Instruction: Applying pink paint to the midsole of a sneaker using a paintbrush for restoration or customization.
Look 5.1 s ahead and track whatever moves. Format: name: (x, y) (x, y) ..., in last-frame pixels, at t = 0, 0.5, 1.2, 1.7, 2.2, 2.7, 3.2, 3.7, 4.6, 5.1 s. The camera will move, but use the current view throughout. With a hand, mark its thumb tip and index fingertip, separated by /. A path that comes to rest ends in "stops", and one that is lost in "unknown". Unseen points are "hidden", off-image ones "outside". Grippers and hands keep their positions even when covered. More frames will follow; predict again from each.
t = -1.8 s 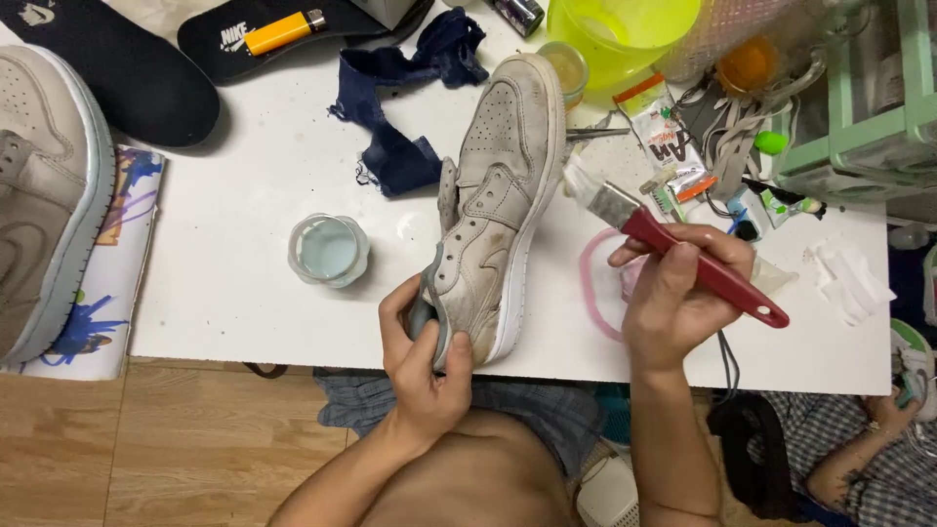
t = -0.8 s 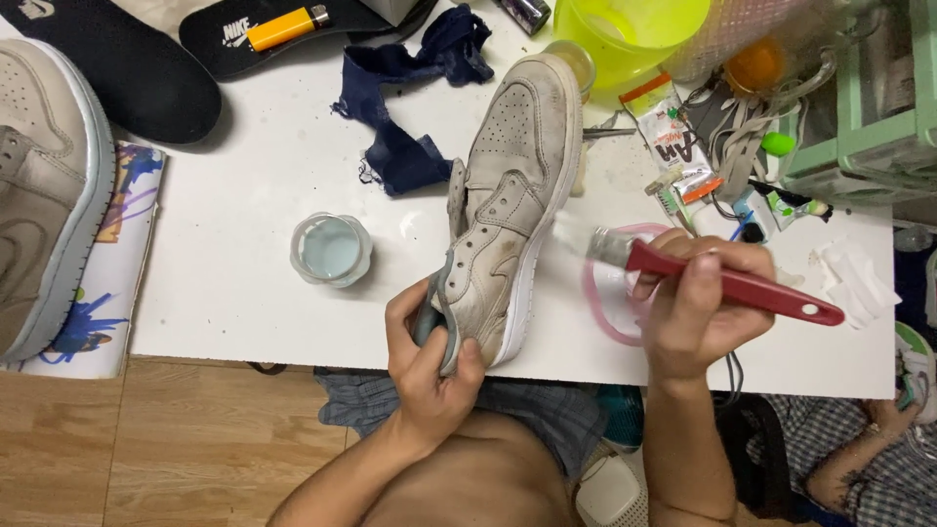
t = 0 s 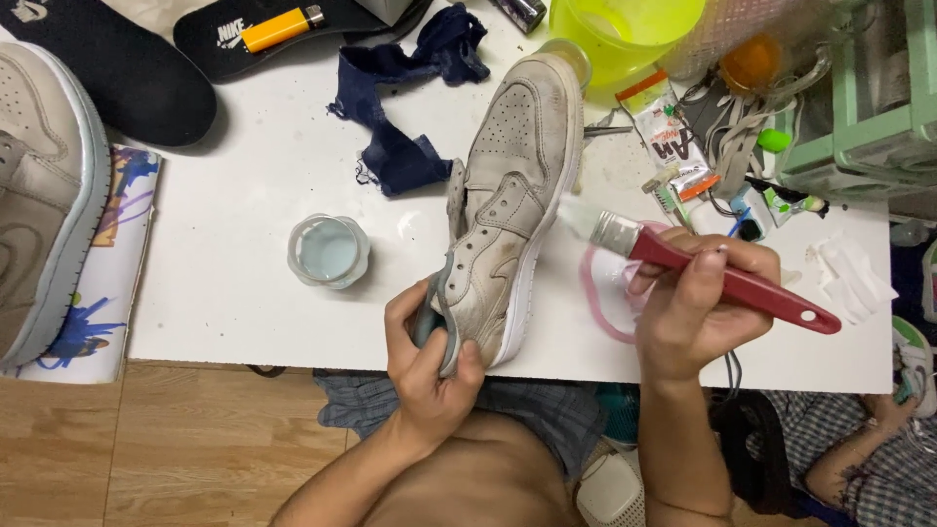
red-handled paintbrush: (694, 268) (668, 282) (652, 300) (633, 355) (634, 381) (654, 377) (672, 333) (661, 284) (641, 320) (671, 317)
right hand: (710, 252)/(707, 254) (679, 266)/(678, 269) (652, 283)/(649, 292) (630, 333)/(619, 343) (631, 352)/(616, 404) (659, 358)/(647, 363) (679, 319)/(673, 320) (671, 278)/(673, 270) (641, 302)/(633, 307) (682, 301)/(668, 303)

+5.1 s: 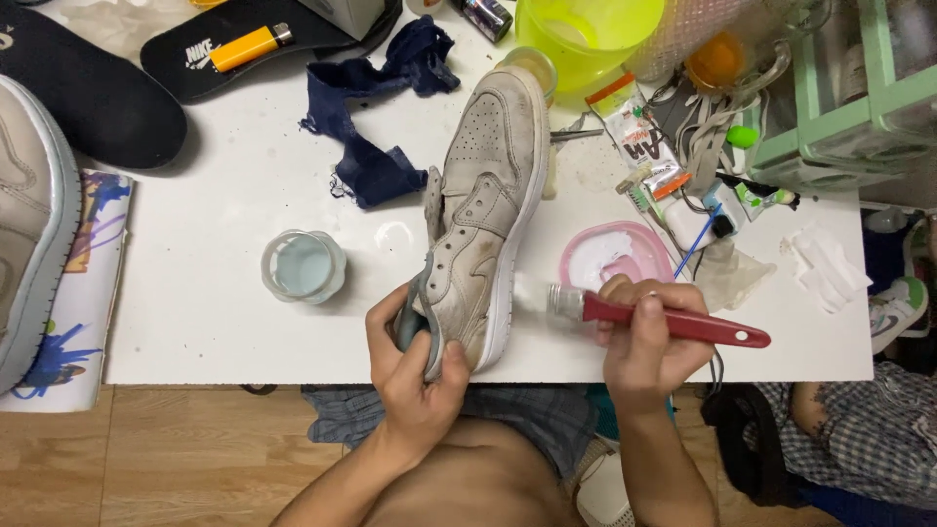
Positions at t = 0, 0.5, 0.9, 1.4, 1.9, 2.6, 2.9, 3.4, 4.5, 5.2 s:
red-handled paintbrush: (641, 316) (626, 298) (631, 291) (616, 315) (638, 323) (700, 347) (696, 347) (696, 346) (624, 299) (620, 306)
right hand: (649, 301)/(638, 303) (627, 296)/(636, 286) (636, 290)/(641, 281) (614, 302)/(606, 302) (641, 305)/(633, 315) (703, 326)/(693, 329) (697, 329)/(691, 329) (700, 325)/(691, 328) (623, 291)/(638, 291) (624, 294)/(633, 295)

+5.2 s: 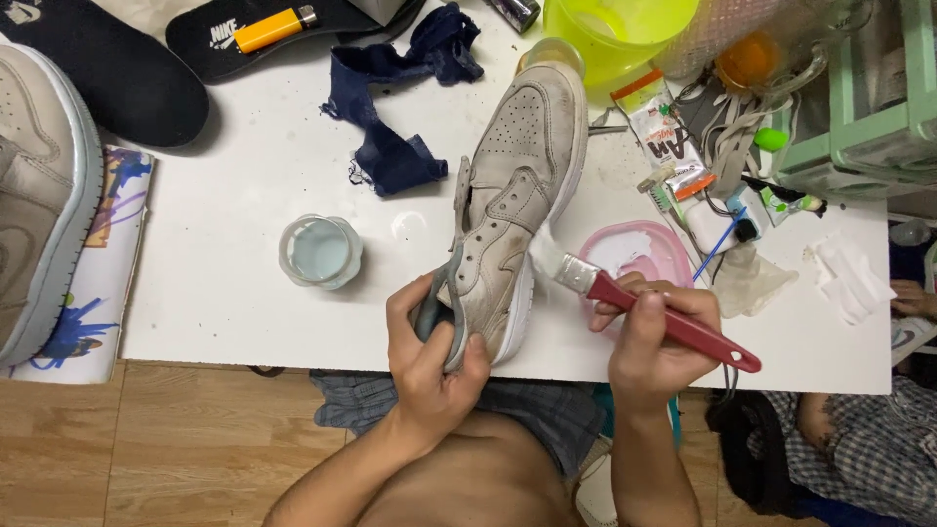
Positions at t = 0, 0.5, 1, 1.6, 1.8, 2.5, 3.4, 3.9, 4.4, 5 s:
gray sneaker with white midsole: (514, 212) (512, 211) (511, 212) (511, 205) (509, 205) (480, 232) (493, 201) (523, 206) (519, 227) (473, 323)
red-handled paintbrush: (641, 307) (630, 348) (622, 387) (597, 425) (598, 435) (664, 410) (688, 413) (725, 424) (723, 418) (763, 420)
left hand: (469, 333)/(452, 345) (469, 332)/(451, 342) (467, 332)/(451, 341) (470, 326)/(453, 342) (471, 326)/(460, 334) (450, 374)/(440, 364) (454, 334)/(466, 304) (447, 292)/(474, 277) (438, 302)/(481, 281) (395, 441)/(420, 325)
right hand: (646, 296)/(655, 297) (626, 328)/(628, 342) (617, 365)/(613, 378) (588, 401)/(584, 422) (586, 410)/(584, 455) (670, 390)/(669, 410) (705, 395)/(701, 407) (763, 450)/(750, 418) (749, 430)/(747, 414) (800, 431)/(782, 412)

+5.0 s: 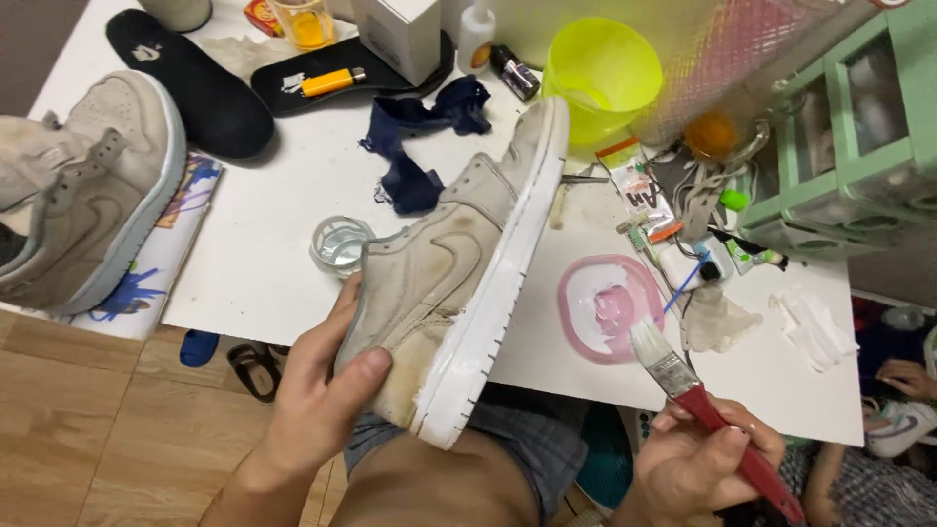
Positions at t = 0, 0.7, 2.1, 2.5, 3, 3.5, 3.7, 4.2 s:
gray sneaker with white midsole: (454, 278) (375, 292) (459, 196) (474, 201) (515, 247) (504, 214) (505, 212) (518, 243)
red-handled paintbrush: (712, 422) (711, 406) (671, 394) (741, 406) (742, 367) (668, 318) (672, 311) (659, 269)
left hand: (383, 350)/(414, 284) (384, 257)/(371, 249) (561, 162)/(543, 134) (572, 160)/(515, 155) (513, 217)/(530, 207) (468, 185)/(445, 185) (460, 185)/(470, 155) (483, 239)/(429, 272)
right hand: (739, 427)/(730, 418) (746, 412)/(731, 408) (693, 414)/(701, 396) (778, 420)/(769, 412) (747, 351)/(752, 355) (672, 302)/(661, 307) (681, 298)/(664, 300) (646, 254)/(655, 262)

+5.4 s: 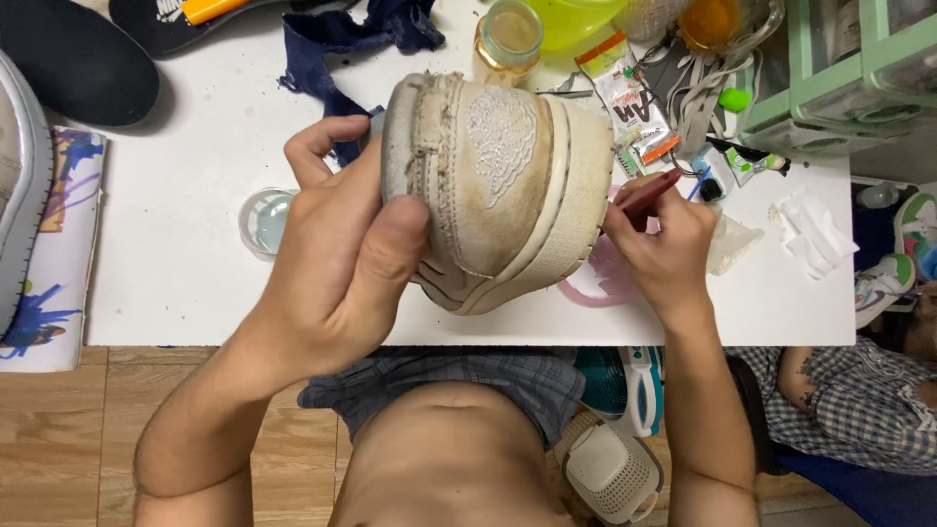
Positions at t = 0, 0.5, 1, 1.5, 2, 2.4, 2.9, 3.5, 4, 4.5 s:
gray sneaker with white midsole: (498, 195) (511, 205) (506, 213) (502, 191) (492, 174) (491, 159) (468, 134) (451, 124) stops
red-handled paintbrush: (637, 198) (640, 192) (690, 217) (816, 384) (682, 371) (685, 357) (747, 305) (670, 290) (692, 289) (738, 258)
left hand: (412, 215)/(432, 103) (431, 240)/(436, 222) (441, 240)/(448, 253) (452, 213)/(450, 252) (485, 236)/(445, 260) (479, 214)/(443, 237) (443, 149)/(413, 175) (420, 111)/(370, 161) (424, 120)/(370, 170) (415, 117)/(364, 167)
right hand: (608, 199)/(625, 201) (607, 197)/(620, 197) (685, 202)/(690, 206) (888, 416)/(858, 377) (702, 387)/(717, 365) (691, 355)/(663, 331) (730, 304)/(709, 265) (643, 237)/(646, 246) (674, 245)/(656, 256) (705, 240)/(707, 221)

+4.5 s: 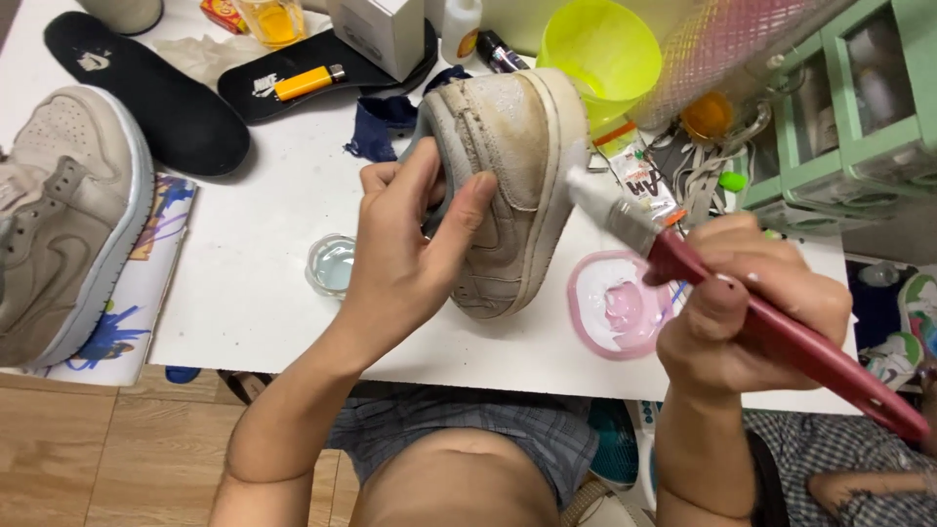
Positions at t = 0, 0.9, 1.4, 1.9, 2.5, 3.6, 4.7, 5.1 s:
gray sneaker with white midsole: (508, 187) (509, 182) (500, 180) (496, 176) (490, 174) (497, 169) (517, 181) (520, 184)
red-handled paintbrush: (739, 305) (672, 319) (650, 334) (677, 331) (655, 323) (713, 337) (699, 327) (665, 319)
left hand: (484, 183)/(437, 218) (486, 168)/(438, 204) (477, 159)/(432, 194) (471, 154)/(429, 192) (465, 154)/(428, 195) (466, 166)/(432, 201) (489, 183)/(449, 215) (490, 183)/(452, 215)
right hand: (712, 288)/(713, 275) (649, 285)/(649, 301) (628, 292)/(632, 303) (652, 290)/(655, 301) (626, 298)/(626, 306) (705, 329)/(704, 323) (691, 316)/(681, 312) (661, 310)/(656, 306)

